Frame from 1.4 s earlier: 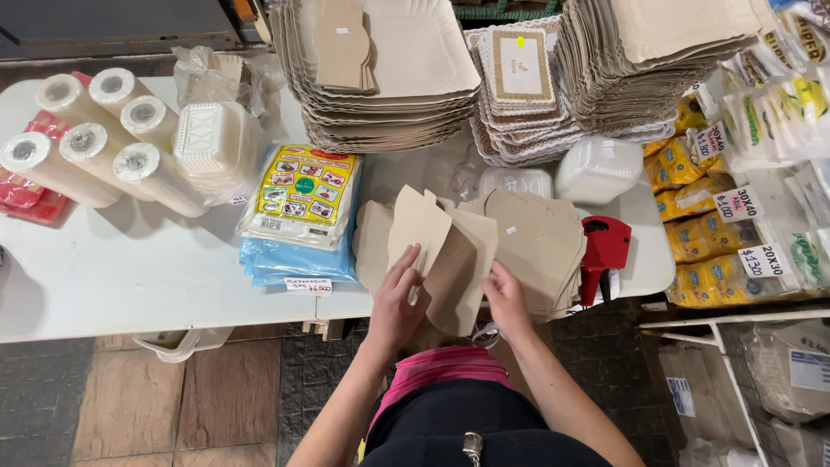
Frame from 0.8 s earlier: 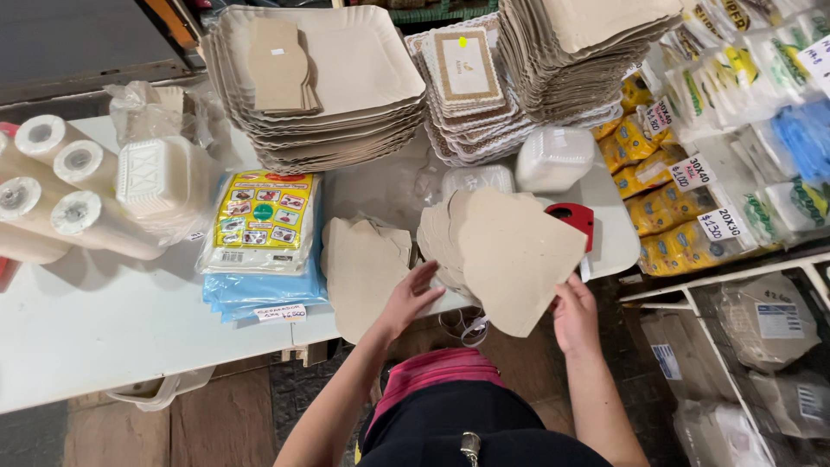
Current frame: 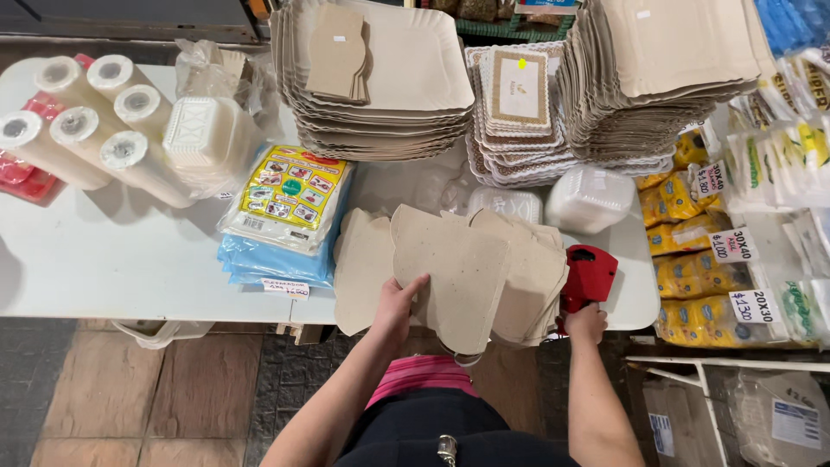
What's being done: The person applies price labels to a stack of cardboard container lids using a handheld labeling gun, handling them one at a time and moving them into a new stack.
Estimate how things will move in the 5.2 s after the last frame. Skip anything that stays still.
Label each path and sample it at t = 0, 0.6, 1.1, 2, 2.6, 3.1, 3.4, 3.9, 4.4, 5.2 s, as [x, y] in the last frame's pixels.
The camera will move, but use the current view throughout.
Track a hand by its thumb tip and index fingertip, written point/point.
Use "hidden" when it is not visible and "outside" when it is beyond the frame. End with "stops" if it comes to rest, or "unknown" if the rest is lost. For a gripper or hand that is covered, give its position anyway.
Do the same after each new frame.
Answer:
red labeling gun: [587, 276] [649, 340] [517, 315] [546, 327] [542, 355] [591, 377] [584, 377] [591, 383] [565, 331] [529, 284]
brown cardboard lid: [449, 275] [487, 263] [484, 257] [491, 267] [491, 266] [509, 302] [512, 300] [515, 308] [483, 285] [407, 285]
left hand: [434, 274]/[425, 269] [454, 264]/[457, 267] [463, 277]/[465, 288] [467, 283]/[468, 295] [453, 274]/[463, 278] [471, 307]/[474, 321] [477, 317]/[488, 321] [477, 322]/[483, 335] [456, 299]/[467, 305] [383, 280]/[378, 277]
right hand: [561, 304]/[591, 305] [592, 367]/[584, 374] [499, 359]/[508, 333] [516, 365]/[509, 362] [521, 400]/[514, 392] [530, 406]/[522, 408] [527, 407]/[516, 390] [594, 430]/[529, 436] [523, 394]/[509, 373] [512, 344]/[543, 323]

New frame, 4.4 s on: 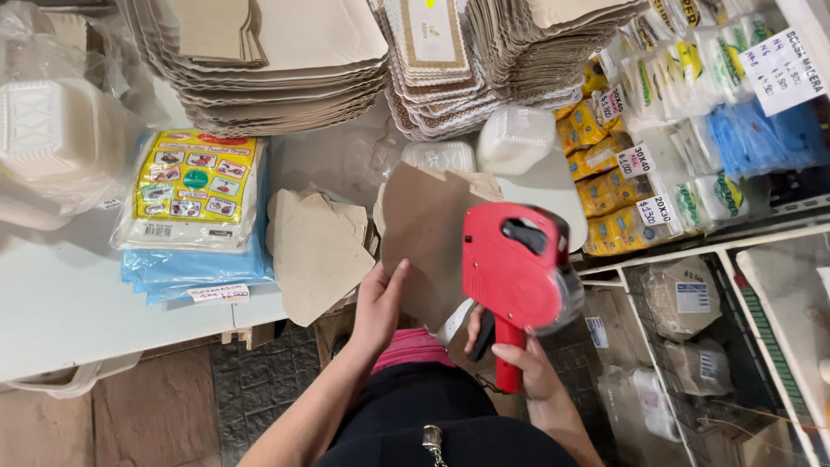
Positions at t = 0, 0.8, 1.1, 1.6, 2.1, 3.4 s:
red labeling gun: [516, 272] [472, 233] [471, 212] [456, 218] [454, 233] [452, 214]
brown cardboard lid: [431, 244] [351, 259] [345, 257] [333, 254] [328, 260] [328, 260]
left hand: [406, 264]/[418, 267] [324, 260]/[317, 257] [315, 260]/[296, 249] [311, 259]/[276, 243] [355, 183]/[295, 105] [326, 293]/[336, 286]
right hand: [489, 341]/[472, 324] [467, 294]/[491, 267] [464, 263]/[491, 241] [455, 263]/[481, 241] [415, 180]/[481, 91] [457, 256]/[480, 233]

